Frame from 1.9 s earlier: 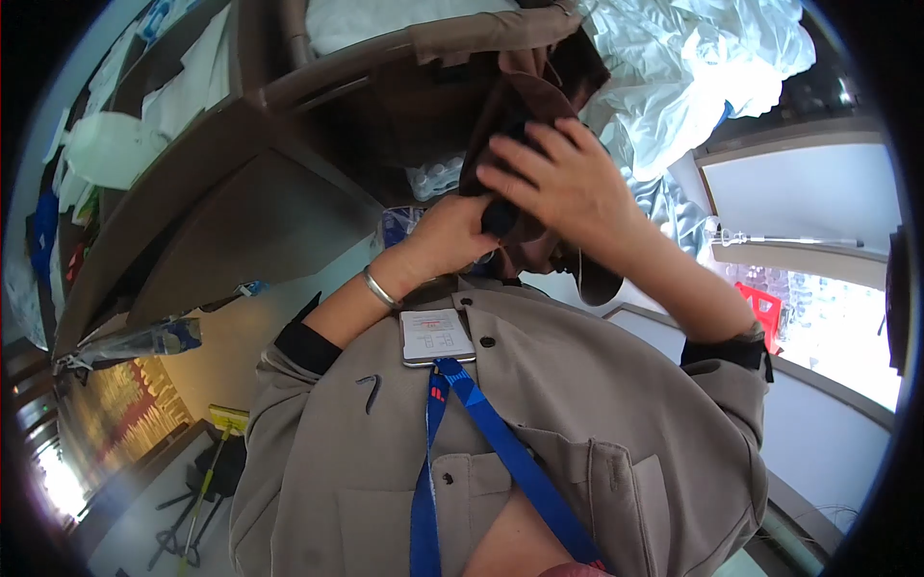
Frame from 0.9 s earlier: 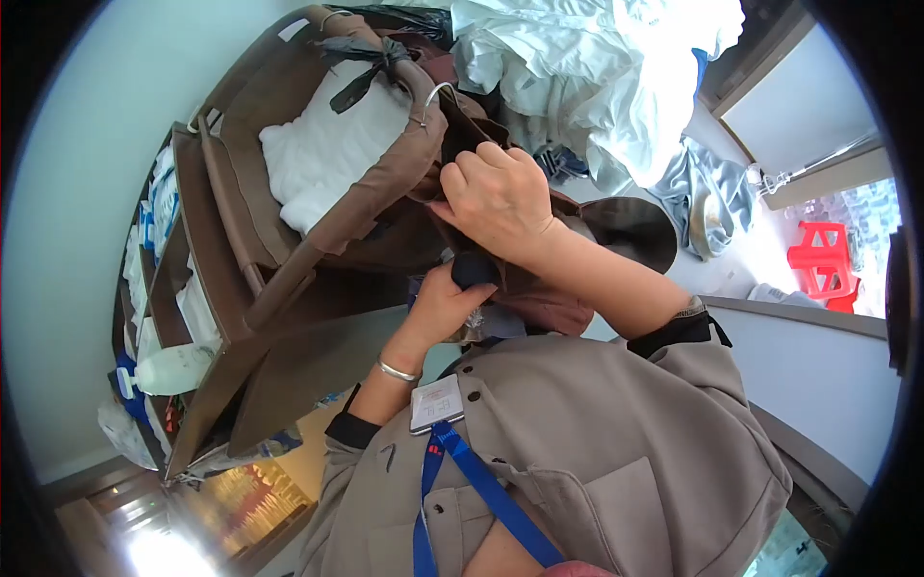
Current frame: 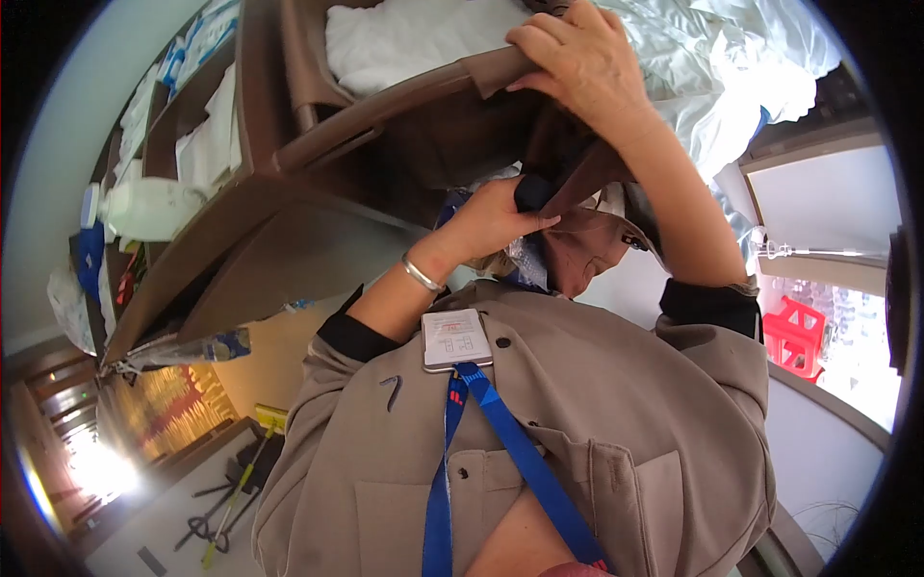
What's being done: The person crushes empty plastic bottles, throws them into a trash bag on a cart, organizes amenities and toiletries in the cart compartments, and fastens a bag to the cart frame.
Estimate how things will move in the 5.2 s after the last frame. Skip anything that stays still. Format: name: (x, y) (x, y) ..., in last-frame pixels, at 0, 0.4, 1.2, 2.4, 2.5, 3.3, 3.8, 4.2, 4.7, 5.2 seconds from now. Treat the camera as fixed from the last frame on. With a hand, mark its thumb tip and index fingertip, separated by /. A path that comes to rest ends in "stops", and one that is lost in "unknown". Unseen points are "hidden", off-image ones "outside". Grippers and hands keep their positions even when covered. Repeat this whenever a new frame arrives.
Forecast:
brown fabric bag with buckle straps: (577, 195) (565, 187) (577, 208) (614, 201) (614, 207) (581, 218) (482, 241) (484, 205) (477, 194) (474, 197)
clear plastic bag of blue and gold packets: (508, 260) (485, 271) (436, 276) (464, 261) (462, 265) (427, 244) (418, 249) (387, 281) (410, 261) (413, 218)
left hand: (555, 223)/(546, 204) (517, 235)/(517, 212) (452, 270)/(450, 216) (431, 255)/(435, 239) (428, 268)/(430, 254) (392, 228)/(388, 241) (420, 229)/(407, 216) (447, 239)/(439, 221) (461, 205)/(474, 186) (414, 142)/(411, 119)
right hand: (510, 40)/(510, 3) (545, 252)/(541, 185) (453, 248)/(452, 237) (479, 110)/(514, 90) (485, 111)/(516, 94) (655, 251)/(663, 213) outside (354, 39)/(367, 46) (368, 95)/(382, 55) (365, 75)/(382, 63)

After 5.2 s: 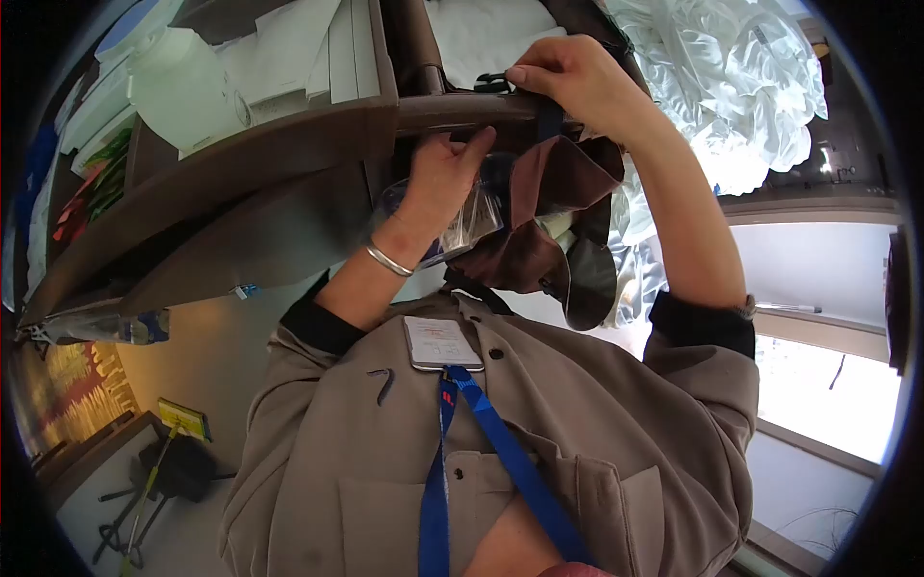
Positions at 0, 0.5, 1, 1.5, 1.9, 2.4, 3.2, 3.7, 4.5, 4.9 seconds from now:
brown fabric bag with buckle straps: (549, 213) (551, 228) (555, 199) (543, 214) (511, 231) (505, 243) (510, 243) (502, 249) (531, 249) (546, 238)
clear plastic bag of blue and gold packets: (465, 216) (466, 226) (467, 225) (444, 228) (375, 234) (366, 239) (401, 266) (375, 265) (439, 273) (467, 270)
left hand: (498, 147)/(490, 124) (500, 139)/(496, 128) (495, 132)/(496, 132) (460, 169)/(456, 164) (447, 184)/(442, 178) (451, 190)/(438, 178) (493, 222)/(478, 200) (461, 220)/(440, 196) (443, 197)/(450, 187) (468, 215)/(478, 216)
right hand: (514, 73)/(517, 68) (494, 101)/(512, 103) (518, 208)/(546, 193) (555, 105)/(575, 98) (470, 170)/(486, 154) (467, 169)/(463, 161) (475, 158)/(462, 154) (491, 198)/(460, 173) (486, 201)/(484, 188) (488, 201)/(482, 183)

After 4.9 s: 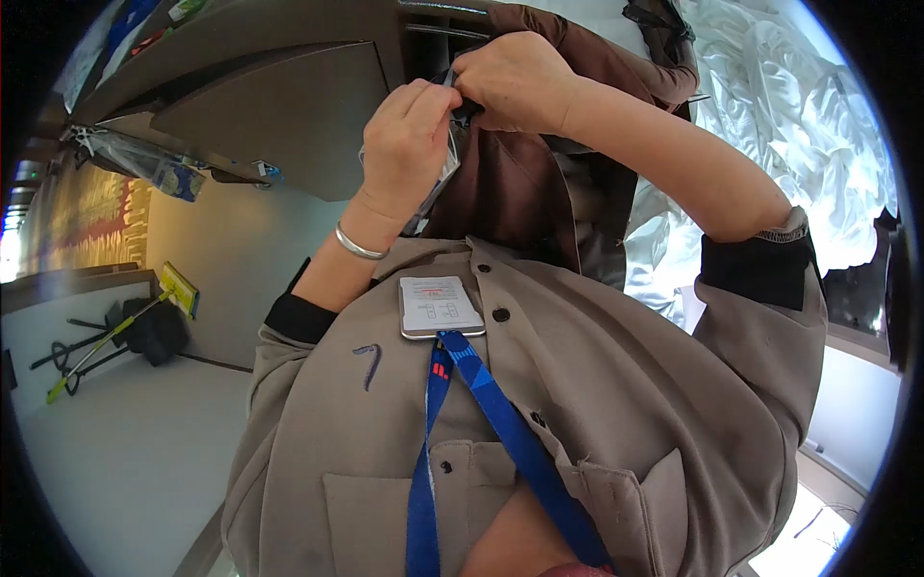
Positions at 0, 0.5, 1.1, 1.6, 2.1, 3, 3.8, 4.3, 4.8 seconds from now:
brown fabric bag with buckle straps: (541, 176) (541, 165) (540, 170) (548, 166) (554, 160) (550, 157) (555, 162) (557, 151) (561, 159)
clear plastic bag of blue and gold packets: (437, 166) (446, 140) (425, 109) (447, 132) (447, 120) (443, 138) (448, 136) (452, 126) (453, 131)
left hand: (446, 99)/(453, 98) (441, 98)/(448, 96) (452, 123)/(463, 118) (446, 89)/(440, 71) (436, 104)/(422, 95) (435, 115)/(427, 100) (446, 110)/(439, 104) (449, 109)/(446, 94) (446, 109)/(448, 90)
right hand: (489, 115)/(486, 94) (490, 102)/(484, 98) (481, 105)/(478, 95) (463, 117)/(465, 95) (465, 103)/(467, 96) (463, 102)/(462, 92) (490, 103)/(489, 101) (476, 98)/(478, 90) (478, 102)/(491, 95)

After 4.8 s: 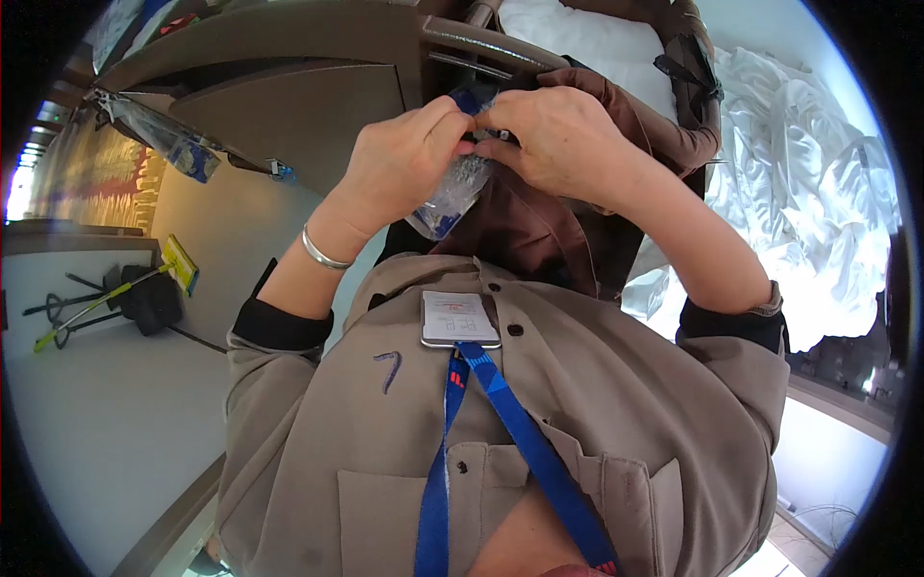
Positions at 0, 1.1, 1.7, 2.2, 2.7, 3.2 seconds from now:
brown fabric bag with buckle straps: (563, 216) (556, 218) (535, 211) (537, 208) (524, 213) (531, 209)
clear plastic bag of blue and gold packets: (459, 173) (461, 169) (454, 170) (455, 176) (445, 178) (433, 176)
left hand: (455, 149)/(460, 130) (459, 141)/(455, 120) (468, 159)/(463, 129) (467, 154)/(457, 138) (464, 162)/(450, 143) (477, 163)/(468, 145)
right hand: (488, 147)/(503, 141) (510, 147)/(510, 145) (505, 141)/(496, 130) (493, 113)/(472, 92) (497, 131)/(455, 107) (520, 153)/(494, 136)

